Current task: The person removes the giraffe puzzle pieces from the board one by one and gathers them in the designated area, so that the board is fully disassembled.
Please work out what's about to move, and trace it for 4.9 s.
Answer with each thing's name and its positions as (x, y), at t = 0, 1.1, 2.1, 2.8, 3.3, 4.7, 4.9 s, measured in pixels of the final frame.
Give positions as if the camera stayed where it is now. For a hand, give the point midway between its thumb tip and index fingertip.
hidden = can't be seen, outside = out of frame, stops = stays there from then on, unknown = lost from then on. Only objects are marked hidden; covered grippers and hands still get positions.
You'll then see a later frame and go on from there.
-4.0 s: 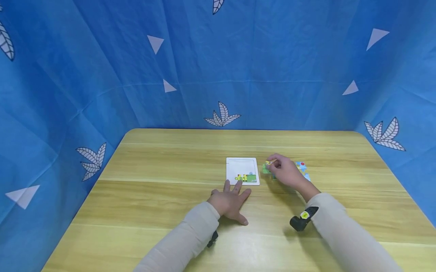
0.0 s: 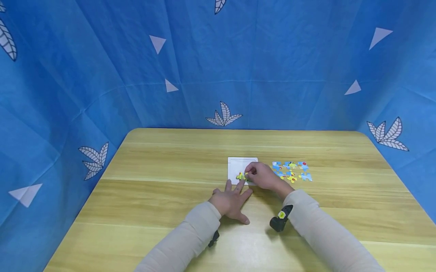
yellow and green giraffe-legs puzzle piece: (242, 176) (254, 169) (297, 182) (299, 189) (296, 188) hidden hidden
right hand: (248, 174) (259, 167) (301, 178) (304, 187) (302, 186) (277, 174) (267, 173)

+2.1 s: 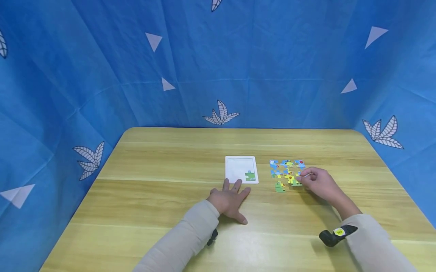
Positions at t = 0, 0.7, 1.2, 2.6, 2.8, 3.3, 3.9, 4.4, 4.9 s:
green corner puzzle piece with a blue tab: (250, 176) (250, 176) (250, 176) (250, 176) (250, 176) (250, 176) (250, 175) (250, 172) (268, 168)
right hand: (298, 176) (301, 185) (300, 185) (274, 173) (264, 172) (251, 174) (251, 172) (253, 171) (270, 166)

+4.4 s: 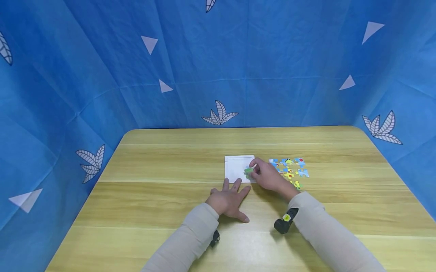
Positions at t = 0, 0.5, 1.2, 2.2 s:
green corner puzzle piece with a blue tab: (249, 172) (267, 167) (304, 169) (308, 182)
right hand: (252, 170) (269, 165) (304, 167) (309, 182)

